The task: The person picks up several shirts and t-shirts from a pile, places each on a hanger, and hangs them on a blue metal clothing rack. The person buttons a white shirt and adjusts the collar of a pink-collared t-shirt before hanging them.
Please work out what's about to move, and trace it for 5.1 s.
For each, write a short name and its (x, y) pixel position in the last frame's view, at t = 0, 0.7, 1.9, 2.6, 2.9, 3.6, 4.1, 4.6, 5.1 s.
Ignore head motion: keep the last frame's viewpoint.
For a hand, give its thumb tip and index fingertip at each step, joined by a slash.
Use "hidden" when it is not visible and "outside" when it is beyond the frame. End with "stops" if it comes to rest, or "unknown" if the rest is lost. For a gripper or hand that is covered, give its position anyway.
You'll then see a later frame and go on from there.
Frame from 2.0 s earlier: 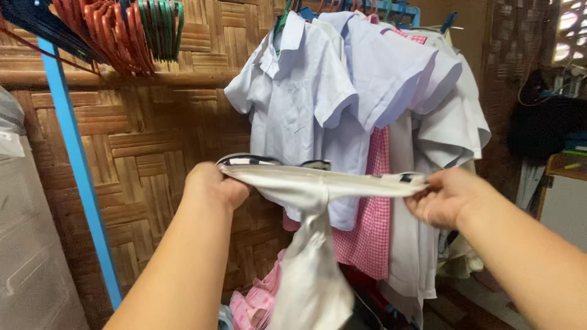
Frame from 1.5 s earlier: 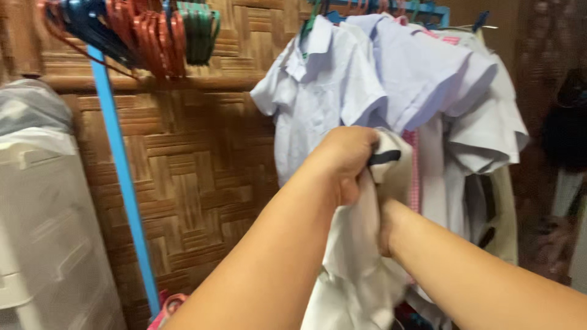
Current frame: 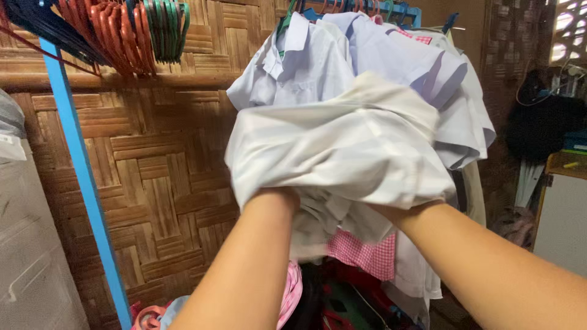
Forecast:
cream t-shirt with black stripes: (338, 160) (311, 206) (359, 230) (325, 248) (291, 253) (330, 231) (342, 233) (355, 233) (347, 228)
left hand: (299, 107)/(316, 111) (299, 142)/(315, 146) (273, 191)/(254, 169) (290, 160)/(283, 155) (312, 146)/(307, 149) (311, 114)/(322, 119) (342, 110)/(348, 115) (308, 118)/(315, 124) (306, 132)/(313, 135)
right hand: (351, 148)/(337, 159) (359, 141)/(333, 155) (370, 118)/(363, 123) (403, 95)/(408, 102) (358, 147)/(362, 162) (368, 165)/(345, 176) (376, 139)/(348, 151) (384, 170)/(350, 155) (405, 119)/(392, 122)

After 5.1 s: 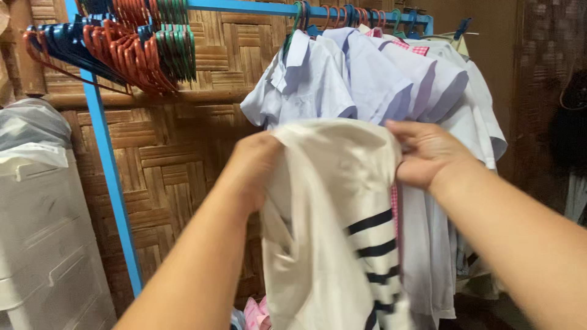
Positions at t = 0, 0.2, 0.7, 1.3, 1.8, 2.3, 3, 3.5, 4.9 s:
cream t-shirt with black stripes: (332, 229) (294, 238) (280, 225) (297, 225) (322, 225) (265, 235) (234, 203) (226, 201) (280, 231)
green plastic hanger: hidden hidden hidden hidden hidden hidden (201, 48) (196, 42) (256, 114)
left hand: (290, 140)/(298, 143) (262, 139)/(268, 133) (258, 115)/(263, 115) (233, 117)/(234, 115) (251, 149)/(253, 138) (233, 160)/(238, 147) (207, 132)/(210, 127) (214, 142)/(218, 132) (258, 133)/(269, 141)
right hand: (390, 126)/(380, 128) (423, 121)/(423, 121) (313, 222)/(321, 205) (349, 127)/(341, 129) (361, 117)/(353, 120) (257, 134)/(261, 141) (192, 23)/(198, 48) (201, 17)/(205, 35) (292, 137)/(292, 151)

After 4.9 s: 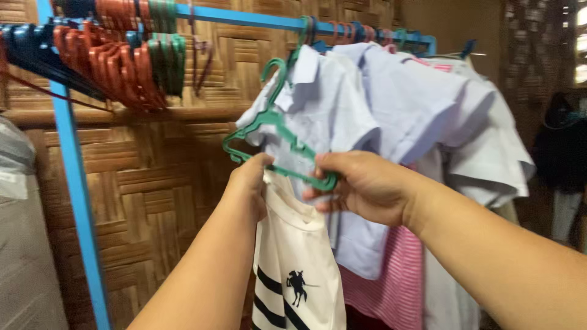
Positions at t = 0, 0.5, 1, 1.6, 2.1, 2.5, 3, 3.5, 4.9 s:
cream t-shirt with black stripes: (295, 270) (357, 302) (339, 301) (379, 299) (404, 299) (361, 281) (404, 283) (371, 263) (284, 143)
green plastic hanger: (273, 128) (330, 179) (406, 162) (378, 155) (367, 146) (350, 159) (376, 151) (325, 137) (268, 43)
left hand: (267, 151)/(279, 161) (333, 182)/(340, 180) (313, 203)/(314, 200) (344, 192)/(361, 156) (380, 260)/(356, 248) (309, 179)/(295, 177) (255, 202)/(255, 206) (298, 166)/(283, 158) (235, 160)/(231, 159)
right hand: (321, 156)/(319, 174) (353, 231)/(334, 193) (429, 177)/(409, 184) (376, 170)/(374, 179) (363, 139)/(353, 156) (351, 179)/(350, 186) (389, 168)/(396, 179) (343, 149)/(339, 160) (293, 53)/(300, 52)

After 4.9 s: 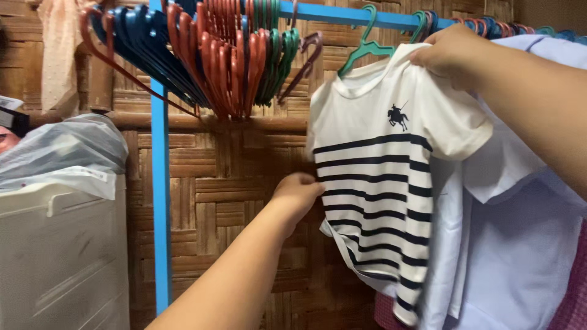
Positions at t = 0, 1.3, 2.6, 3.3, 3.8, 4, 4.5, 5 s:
cream t-shirt with black stripes: (381, 170) (362, 186) outside stops
green plastic hanger: (369, 50) (374, 35) stops
left hand: (323, 186)/(314, 183) (274, 268)/(293, 266) outside outside unknown
right hand: (410, 56)/(416, 56) (431, 168)/(438, 169) outside unknown

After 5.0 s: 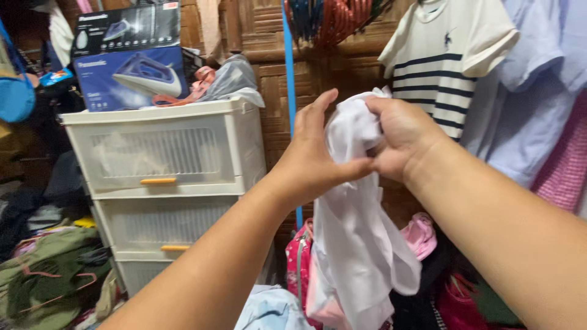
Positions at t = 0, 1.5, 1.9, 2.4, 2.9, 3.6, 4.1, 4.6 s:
white t-shirt with pink collar: (358, 220) (374, 236) (417, 242) (388, 148) (421, 138) (364, 221) (374, 213) (359, 241)
left hand: (359, 166)/(331, 93) (346, 105)/(371, 108) (414, 132)/(415, 144) (423, 220)/(427, 224) (357, 194)/(373, 205) (288, 152)/(306, 165) (298, 130)/(333, 147) (289, 173)/(299, 192)
right hand: (362, 94)/(345, 100) (358, 160)/(352, 168) (391, 90)/(376, 98) (418, 46)/(397, 57) (436, 25)/(412, 42) (359, 153)/(342, 174) (386, 131)/(363, 145) (403, 98)/(385, 103)

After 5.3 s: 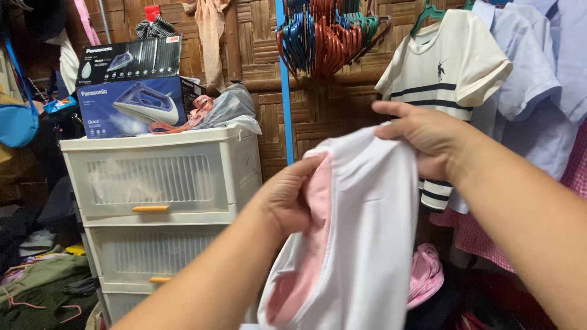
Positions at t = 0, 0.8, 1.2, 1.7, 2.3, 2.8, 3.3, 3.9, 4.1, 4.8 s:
white t-shirt with pink collar: (353, 234) (340, 238) (382, 251) (360, 243) (390, 240) (432, 233) (441, 223) (450, 217) (445, 204) (383, 177)
left hand: (324, 154)/(338, 160) (314, 118)/(321, 118) (351, 159)/(354, 161) (331, 127)/(333, 131) (408, 117)/(411, 106) (411, 170)/(413, 154) (414, 133)/(408, 145) (415, 124)/(419, 122) (389, 123)/(397, 120) (342, 121)/(343, 113)
right hand: (378, 133)/(374, 110) (359, 151)/(347, 158) (350, 152)/(349, 142) (410, 172)/(410, 171) (402, 199)/(392, 194) (486, 145)/(469, 142) (534, 143)/(512, 148) (521, 175)/(512, 184) (527, 120)/(495, 132) (429, 116)/(423, 122)

